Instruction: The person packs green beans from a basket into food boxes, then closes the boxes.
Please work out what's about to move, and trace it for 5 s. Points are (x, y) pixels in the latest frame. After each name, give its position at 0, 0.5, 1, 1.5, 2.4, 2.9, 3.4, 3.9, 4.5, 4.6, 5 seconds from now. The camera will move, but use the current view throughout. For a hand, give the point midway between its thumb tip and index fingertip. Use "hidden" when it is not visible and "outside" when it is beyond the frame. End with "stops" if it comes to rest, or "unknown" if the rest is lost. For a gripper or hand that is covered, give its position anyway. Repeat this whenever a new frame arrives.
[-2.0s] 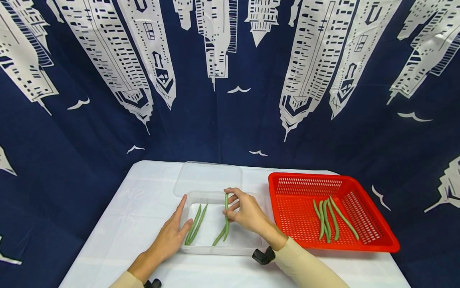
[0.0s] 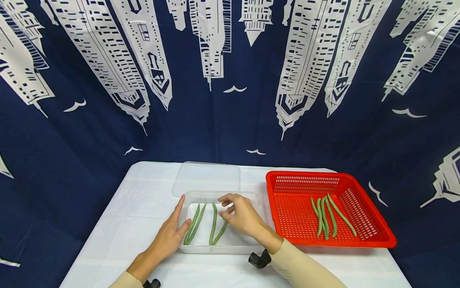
green bean: (321, 218) (321, 218) (321, 218) (321, 218) (321, 218) (320, 219) (319, 218) (313, 213) (304, 200) (301, 198) (292, 195)
right hand: (224, 208) (241, 200) (259, 192) (282, 190) (316, 208) (323, 216) (323, 219) (318, 216) (307, 203) (304, 201) (295, 198)

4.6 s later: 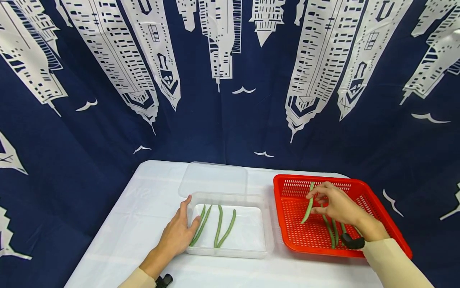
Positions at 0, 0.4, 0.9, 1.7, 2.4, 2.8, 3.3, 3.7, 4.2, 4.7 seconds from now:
green bean: (310, 204) (300, 201) (285, 206) (261, 217) (250, 223) (249, 224) (241, 230) stops
right hand: (313, 207) (303, 204) (289, 208) (265, 219) (254, 225) (253, 226) (253, 222) (253, 220) (260, 215) (279, 204)

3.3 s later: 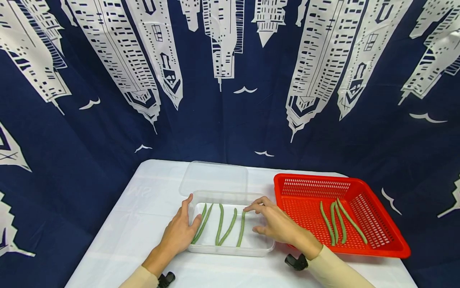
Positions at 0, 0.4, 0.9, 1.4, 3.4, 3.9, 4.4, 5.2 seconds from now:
green bean: (341, 223) (341, 223) (341, 223) (341, 223) hidden (341, 226) (332, 218) (319, 206)
right hand: (254, 220) (255, 219) (261, 213) (280, 203) unknown

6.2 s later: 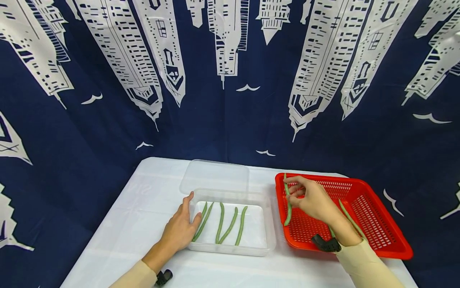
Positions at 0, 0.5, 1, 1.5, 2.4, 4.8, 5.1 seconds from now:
green bean: (288, 200) (271, 209) (264, 217) (261, 221) (250, 226) stops
right hand: (291, 191) (274, 199) (265, 207) (265, 209) (277, 202) unknown

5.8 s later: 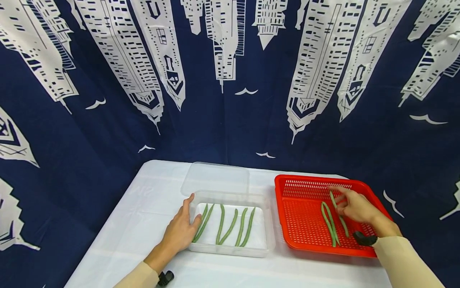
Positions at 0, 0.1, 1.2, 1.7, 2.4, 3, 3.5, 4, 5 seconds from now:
green bean: (339, 214) (337, 212) (312, 203) (298, 204) (279, 206) (265, 214) (263, 219) (263, 222) (255, 228)
right hand: (338, 200) (336, 198) (313, 188) (299, 191) (280, 193) (266, 200) (263, 207) (264, 209) (267, 209)

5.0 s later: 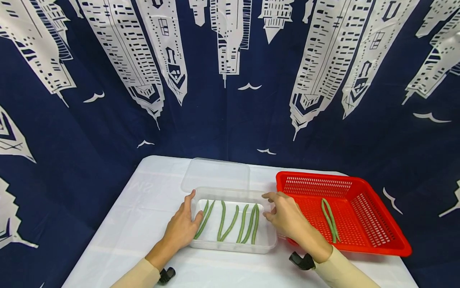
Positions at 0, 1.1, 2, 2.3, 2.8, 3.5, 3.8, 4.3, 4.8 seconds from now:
green bean: (333, 219) (333, 219) (333, 219) (338, 218) (335, 216) (336, 216) (337, 214) (338, 208) (334, 198)
right hand: (269, 206) (310, 193) (330, 204) (332, 208) (332, 211) (333, 209) (335, 204) (336, 198) (330, 191)

